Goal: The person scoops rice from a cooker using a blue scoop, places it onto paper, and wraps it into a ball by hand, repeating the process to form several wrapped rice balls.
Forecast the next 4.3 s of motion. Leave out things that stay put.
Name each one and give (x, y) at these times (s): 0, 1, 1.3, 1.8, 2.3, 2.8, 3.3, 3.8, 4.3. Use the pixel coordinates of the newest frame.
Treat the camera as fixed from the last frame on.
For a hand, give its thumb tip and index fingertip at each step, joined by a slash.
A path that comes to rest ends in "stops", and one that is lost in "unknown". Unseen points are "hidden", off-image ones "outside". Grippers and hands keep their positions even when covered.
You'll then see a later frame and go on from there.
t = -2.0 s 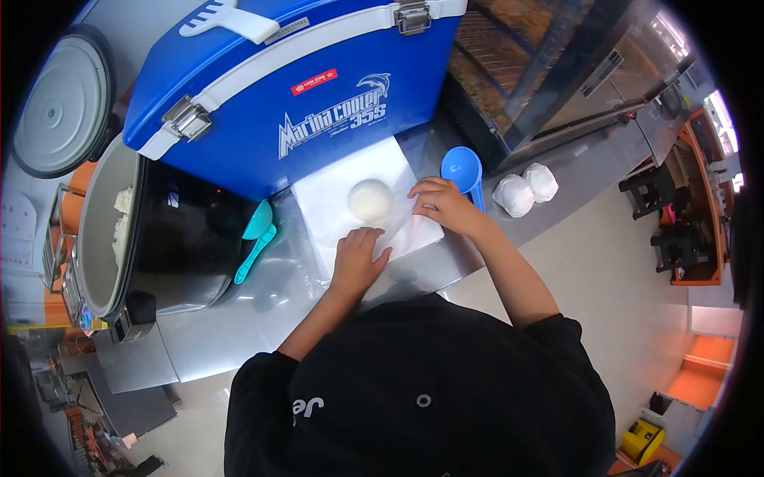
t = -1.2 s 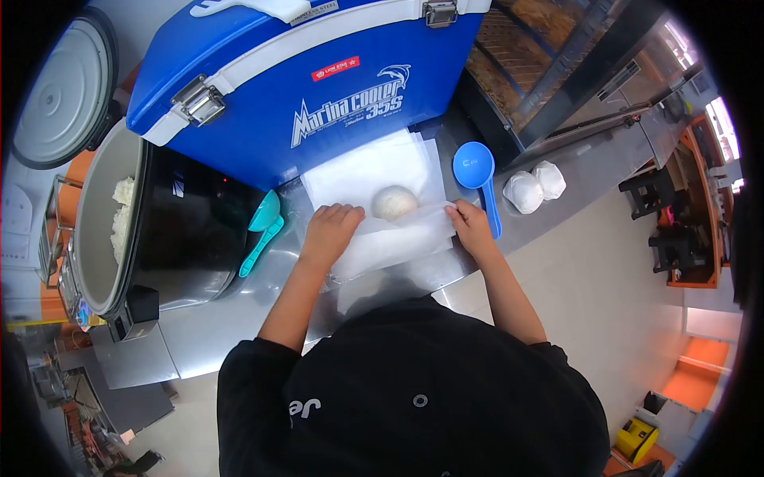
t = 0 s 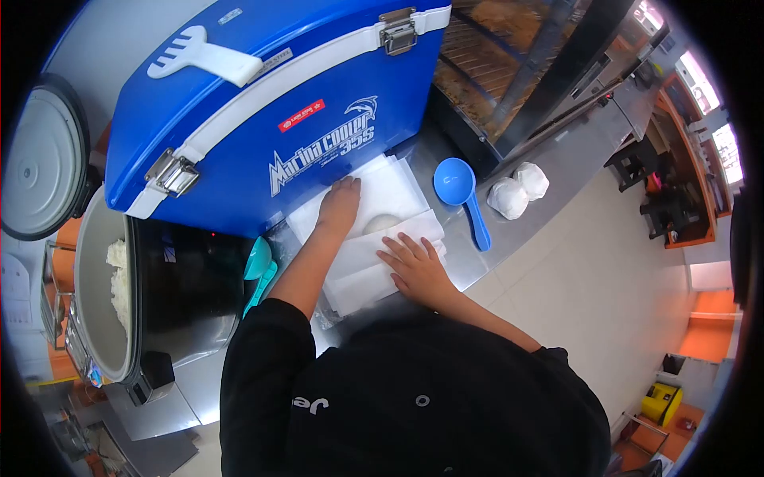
white rice ball: (382, 225) (382, 225) (382, 225) (382, 225) (382, 232) (382, 238) (386, 240) (383, 232) (384, 233)
left hand: (354, 194)/(356, 177) (364, 186)/(369, 173) (368, 191)/(374, 177) (368, 194)/(372, 179) (381, 242)/(388, 233) (355, 266)/(366, 248) (369, 266)/(367, 254) (359, 243)/(349, 220) (363, 252)/(359, 246)
right hand: (396, 274)/(383, 250) (406, 262)/(394, 240) (416, 196)/(414, 169) (412, 180)/(416, 173) (419, 218)/(401, 200) (424, 232)/(411, 228) (424, 241)/(413, 232) (412, 225)/(404, 206) (412, 227)/(410, 223)

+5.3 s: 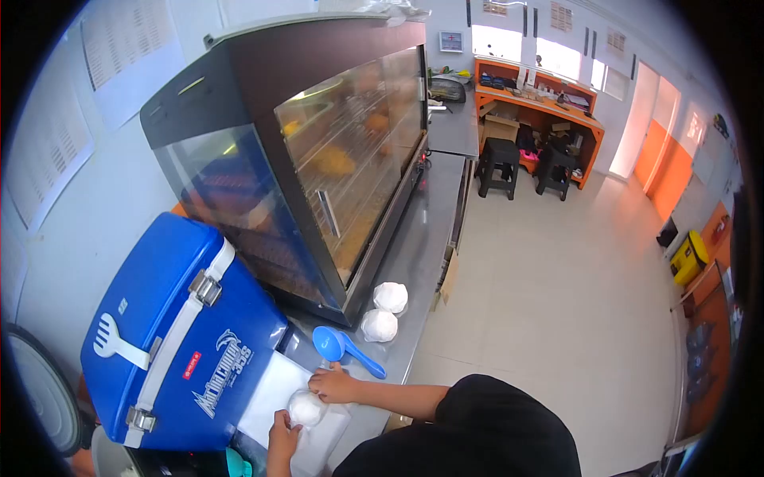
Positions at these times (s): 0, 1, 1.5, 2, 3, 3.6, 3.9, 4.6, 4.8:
white rice ball: (306, 408) (301, 428) (304, 427) (362, 394) (413, 290) stops
white wrapping paper sheet: (306, 408) (301, 427) (304, 427) (363, 394) (413, 290) stops
blue plastic scoop: (334, 345) (334, 345) (334, 345) (334, 345) (334, 345) (308, 400) (300, 420) (334, 374) (328, 364)
white wrapping paper sheet: (277, 399) (277, 399) (277, 399) (280, 421) (291, 423) (288, 423) (285, 418) (287, 412) (285, 410)
left hand: (302, 428)/(287, 415) (299, 433)/(288, 418) (309, 432)/(291, 419) (304, 420)/(288, 405) (296, 448)/(278, 430) (288, 450)/(271, 432) (298, 448)/(280, 432) (332, 413)/(312, 386) (334, 411)/(309, 383)
right hand: (321, 391)/(316, 388) (301, 409)/(296, 408) (310, 414)/(302, 408) (359, 398)/(359, 375) (360, 362)/(348, 336) (312, 436)/(293, 427) (304, 456)/(283, 445) (329, 413)/(317, 401) (326, 401)/(307, 386)

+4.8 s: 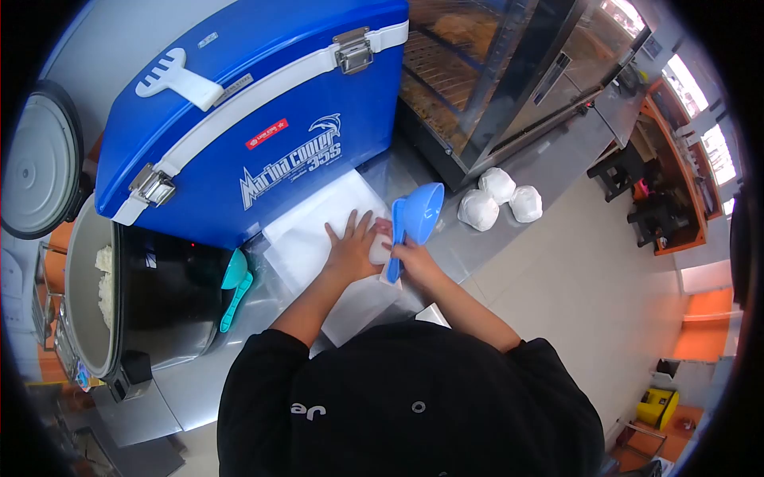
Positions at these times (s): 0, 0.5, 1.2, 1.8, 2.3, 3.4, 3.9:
blue plastic scoop: (415, 216) (410, 190) (419, 198) (408, 216) (394, 228) (418, 220) (421, 228)
left hand: (383, 265)/(377, 221) (378, 257)/(373, 214) (385, 243)/(374, 203) (368, 230)/(371, 199) (364, 201)/(350, 171) (270, 347)/(269, 328) (233, 351)/(220, 329)
right hand: (392, 254)/(379, 225) (410, 223)/(396, 209) (417, 238)/(401, 234) (389, 234)/(386, 230) (387, 251)/(385, 236) (402, 241)/(403, 238) (399, 244)/(400, 239)

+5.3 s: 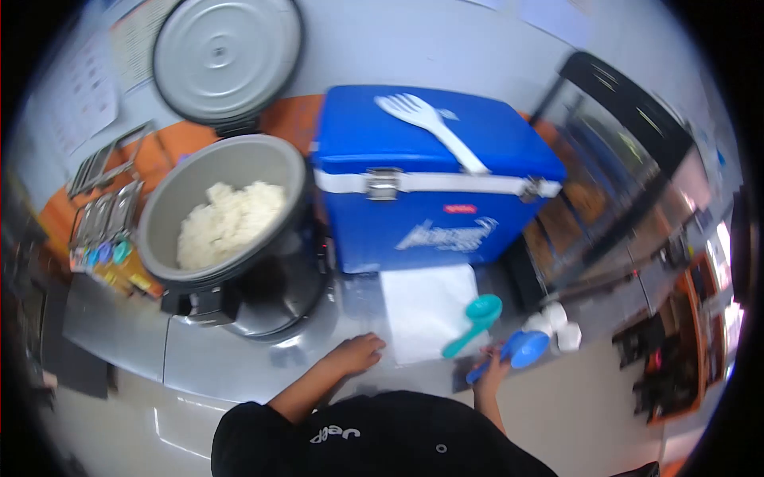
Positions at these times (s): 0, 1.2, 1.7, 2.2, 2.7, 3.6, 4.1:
blue plastic scoop: (524, 349) (235, 203) (211, 200) (207, 200) (209, 222) (230, 223) (200, 228)
left hand: (379, 354)/(384, 344) (230, 321)/(185, 295) (248, 341)/(240, 314) stops
right hand: (500, 344)/(502, 339) (249, 187)/(240, 182) (220, 192)/(217, 191) (215, 186)/(209, 188) (215, 200)/(210, 202) (244, 210)/(239, 208) (215, 223)/(210, 214)

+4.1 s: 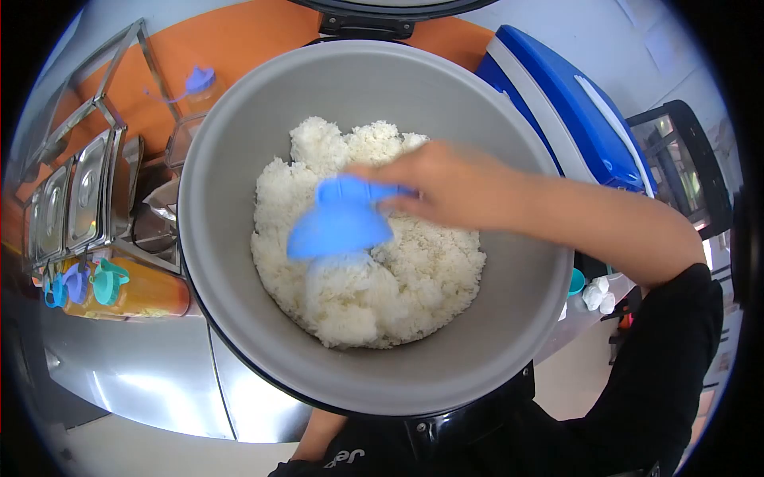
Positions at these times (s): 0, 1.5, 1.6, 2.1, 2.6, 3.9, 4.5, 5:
blue plastic scoop: (340, 224) (379, 298) (369, 295) (349, 316) (366, 286) (367, 279) (598, 186) (575, 290)
white rice ball: hidden (362, 326) (354, 324) (341, 342) (347, 309) (333, 272) (599, 131) (576, 280)
left hand: (380, 363)/(368, 338) (376, 355)/(361, 334) (375, 355)/(361, 334) (378, 357)/(359, 336) (387, 358)/(363, 334) (380, 346)/(307, 349) (381, 363)/(335, 370) (479, 361)/(489, 340)
right hand: (395, 216)/(360, 192) (447, 308)/(415, 263) (435, 303)/(403, 261) (423, 322)/(390, 267) (433, 290)/(400, 264) (415, 291)/(420, 299) (609, 228)/(593, 242) (577, 306)/(570, 308)

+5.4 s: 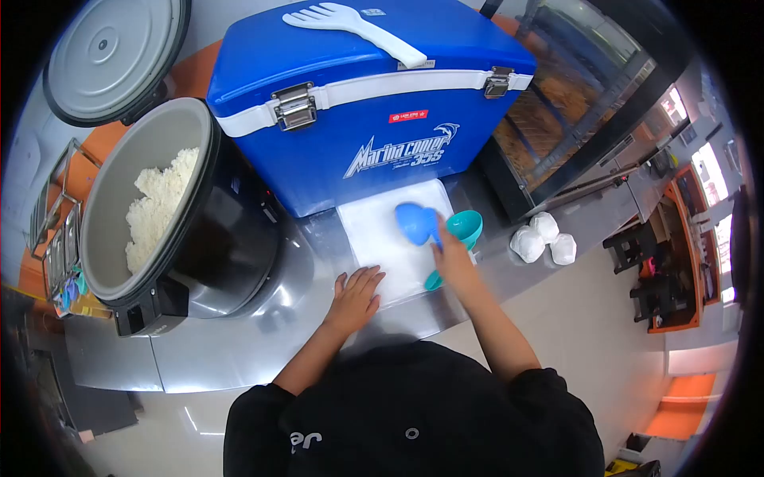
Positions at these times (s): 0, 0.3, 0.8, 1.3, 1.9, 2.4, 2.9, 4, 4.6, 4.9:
blue plastic scoop: (418, 223) (408, 229) (408, 231) (407, 237) (408, 232) (408, 231) (399, 221) (438, 223) (406, 227) (410, 229)
left hand: (376, 296)/(380, 273) (377, 282)/(378, 262) (378, 258)/(363, 235) (377, 259)/(363, 237) (423, 278)/(432, 265) (413, 276)/(419, 262) (367, 245)/(359, 224) (369, 247)/(360, 225) (395, 286)/(403, 270) (393, 285)/(400, 270)
right hand: (436, 244)/(437, 215) (435, 252)/(417, 224) (441, 235)/(408, 221) (445, 250)/(413, 233) (437, 245)/(432, 227) (438, 236)/(431, 224) (426, 217)/(403, 195) (443, 235)/(454, 206) (415, 239)/(420, 210) (422, 245)/(420, 212)

